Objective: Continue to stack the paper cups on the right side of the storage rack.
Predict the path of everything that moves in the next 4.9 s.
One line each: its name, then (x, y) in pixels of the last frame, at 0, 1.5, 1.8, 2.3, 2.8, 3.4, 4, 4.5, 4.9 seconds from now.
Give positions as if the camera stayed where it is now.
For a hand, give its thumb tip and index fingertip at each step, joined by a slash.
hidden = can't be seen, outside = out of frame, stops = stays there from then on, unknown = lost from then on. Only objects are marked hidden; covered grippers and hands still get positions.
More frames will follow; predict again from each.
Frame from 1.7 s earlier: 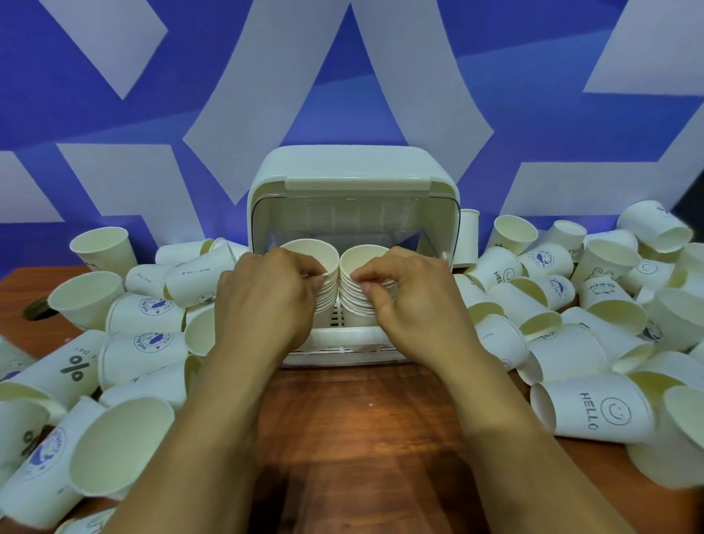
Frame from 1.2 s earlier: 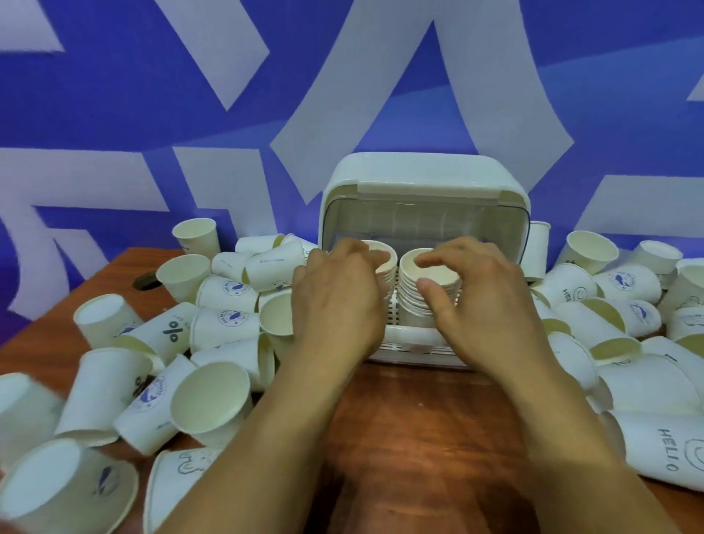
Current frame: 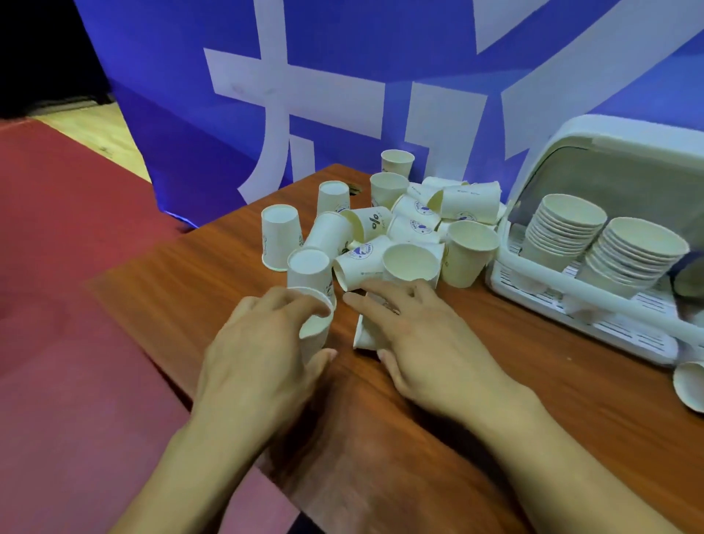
white paper cup: (312, 323) (670, 141) (630, 148) (602, 194) (592, 205) (586, 207) (579, 209) stops
white paper cup with doodle: (367, 333) outside (683, 206) (644, 232) (645, 231) (650, 232) (656, 234) stops
white paper cup with dark logo: (310, 272) (310, 272) (310, 272) (310, 272) (310, 272) (310, 272) (331, 283) (350, 293) (378, 297)
white paper cup: (410, 268) (410, 268) (410, 268) (410, 268) (410, 268) (410, 268) (410, 268) (406, 287) (422, 293)
left hand: (340, 348)/(331, 304) (661, 151)/(654, 152) (631, 162)/(627, 162) (610, 204)/(608, 207) (610, 211)/(594, 223) (644, 199)/(655, 185) (362, 275)/(358, 248) (373, 286)/(340, 248) (372, 264)/(380, 273)
right hand: (383, 356)/(348, 297) outside (703, 199)/(692, 218) (636, 234)/(629, 249) (638, 233)/(628, 248) (638, 202)/(634, 197) (407, 302)/(411, 265) (402, 315)/(399, 300) (413, 305)/(428, 312)

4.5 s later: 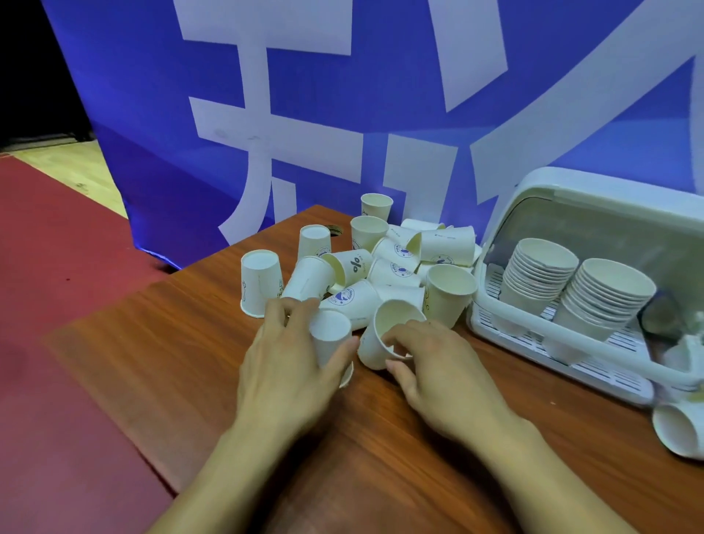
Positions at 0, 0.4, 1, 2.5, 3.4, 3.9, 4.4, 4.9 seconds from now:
white paper cup with dark logo: (331, 341) (359, 346) (417, 372) (553, 230) (546, 253) stops
white paper cup: (388, 334) (403, 341) (453, 337) (604, 270) (605, 269) (616, 272) stops
paper cup with blue whale logo: (351, 302) (351, 302) (351, 302) (351, 302) (351, 302) (351, 302) (359, 324) (369, 350)
paper cup with black lettering: (400, 296) (400, 296) (400, 296) (400, 296) (400, 296) (400, 296) (400, 296) (425, 307)
left hand: (355, 336)/(320, 296) (353, 314)/(362, 321) (412, 350)/(414, 330) (552, 242)/(559, 240) (565, 289)/(569, 253) (429, 293)/(428, 276) (385, 315)/(376, 287) (402, 307)/(391, 314)
right hand: (384, 364)/(381, 348) (395, 354)/(410, 361) (445, 341)/(449, 343) (593, 269)/(576, 274) (584, 275)/(584, 277) (492, 272)/(491, 258) (386, 354)/(389, 324) (437, 303)/(439, 272)

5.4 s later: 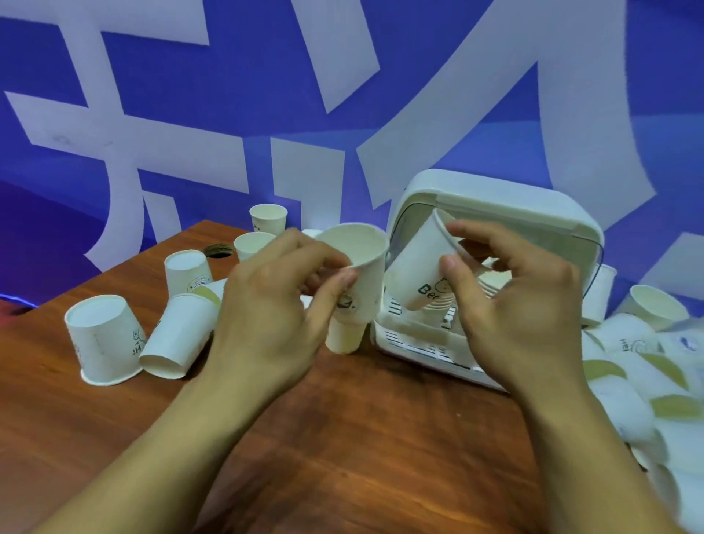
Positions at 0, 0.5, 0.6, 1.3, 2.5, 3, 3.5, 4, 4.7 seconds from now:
paper cup with blue whale logo: (354, 270) (451, 217) (442, 216) (445, 231) (434, 242) (437, 243) (433, 241) (436, 260) (438, 257)
paper cup with black lettering: (425, 264) (523, 236) (525, 239) (493, 267) (486, 268) (487, 267) (487, 267) (488, 267) (500, 274)
left hand: (348, 267)/(348, 268) (459, 223)/(455, 217) (447, 220)/(446, 217) (447, 230)/(450, 233) (441, 245)/(441, 255) (440, 253)/(428, 261) (433, 249)/(424, 257) (464, 285)/(440, 275) (272, 305)/(268, 291)
right hand: (446, 258)/(447, 223) (544, 237)/(544, 208) (545, 240)/(544, 209) (492, 277)/(475, 266) (482, 279)/(467, 270) (481, 277)/(469, 266) (482, 277)/(470, 266) (481, 275)/(470, 266) (328, 355)/(325, 323)

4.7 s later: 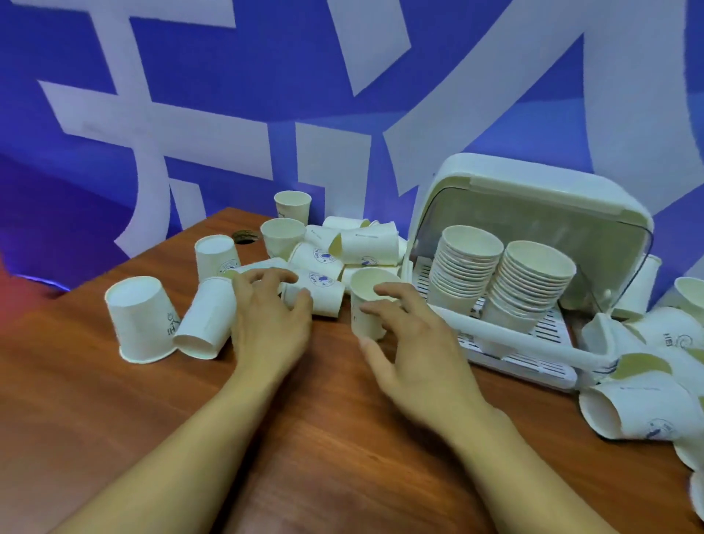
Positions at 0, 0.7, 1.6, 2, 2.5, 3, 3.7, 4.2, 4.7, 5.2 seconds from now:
paper cup with blue whale logo: (316, 293) (330, 287) (494, 144) (483, 183) (490, 191) (487, 211) (472, 219) (475, 240) stops
HELLO smiley paper cup: (371, 302) (375, 302) (589, 191) (585, 203) (545, 243) (535, 253) (532, 252) (533, 252) (536, 258) (536, 258)
left hand: (303, 289)/(298, 275) (313, 289)/(315, 284) (496, 168)/(497, 163) (488, 201)/(490, 195) (502, 197)/(503, 210) (498, 216)/(497, 230) (481, 225)/(468, 243) (503, 257)/(477, 261) (457, 263)/(450, 243) (261, 292)/(258, 274)
right hand: (361, 340)/(358, 307) (385, 331)/(378, 315) (621, 199)/(618, 177) (608, 216)/(603, 193) (549, 250)/(544, 247) (534, 262)/(528, 265) (526, 261)/(520, 262) (528, 260)/(520, 259) (495, 250)/(501, 233) (317, 359)/(316, 332)

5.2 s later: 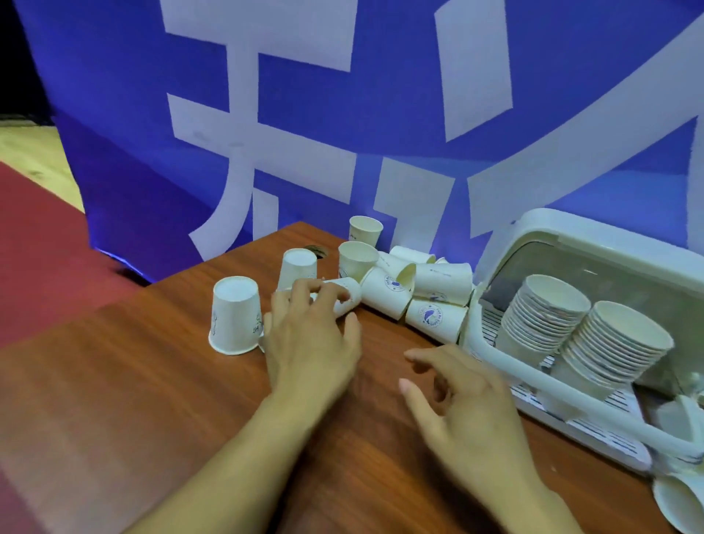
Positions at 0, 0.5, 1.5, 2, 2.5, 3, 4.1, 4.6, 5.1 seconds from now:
white paper cup with black print: hidden hidden (355, 306) (419, 288) (569, 221) (567, 261) (563, 295) stops
paper cup with percent sign: (342, 294) (338, 295) (416, 303) (513, 288) (687, 271) (663, 306) (621, 316) (639, 325) (639, 325)
left hand: (349, 312)/(347, 294) (326, 306)/(314, 281) (365, 293)/(360, 291) (439, 299)/(436, 300) (598, 233)/(596, 233) (589, 269)/(585, 269) (578, 305)/(559, 313) (469, 282)/(470, 266) (380, 288)/(374, 280)
right hand: (400, 385)/(399, 359) (339, 310)/(342, 288) (448, 290)/(436, 271) (576, 304)/(559, 292) outside (678, 300)/(678, 299) (617, 317)/(606, 339) (618, 289)/(618, 287) (437, 311)/(450, 293)

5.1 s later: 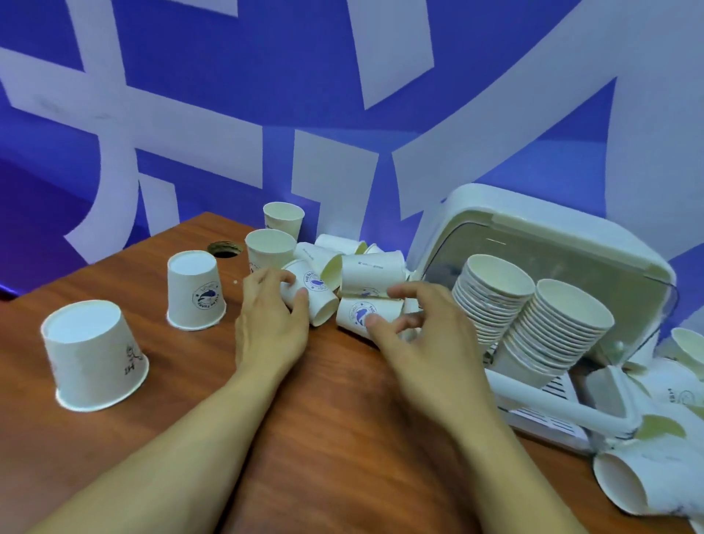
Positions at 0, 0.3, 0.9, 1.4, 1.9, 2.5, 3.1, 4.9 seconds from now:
paper cup with blue whale logo: (310, 292) (313, 295) (316, 279) (321, 262) (486, 207) (500, 230) (498, 274) (503, 276)
paper cup with small text line: (372, 273) (367, 272) (412, 236) (612, 270) (589, 283) (571, 282) (553, 290) (579, 303)
paper cup with blue whale logo: (365, 316) (365, 316) (365, 316) (365, 316) (365, 316) (365, 316) (365, 316) (293, 275)
left hand: (303, 290)/(296, 280) (301, 289)/(294, 287) (306, 285)/(299, 272) (315, 276)/(312, 263) (489, 228)/(496, 224) (518, 229)/(514, 244) (520, 286)/(498, 300) (315, 271)/(267, 255)
right hand: (368, 318)/(381, 293) (363, 283)/(386, 263) (448, 236)/(445, 223) (661, 245)/(650, 237) (611, 268)/(600, 273) (590, 289)/(583, 300) (552, 292)/(561, 305) (347, 289)/(345, 254)

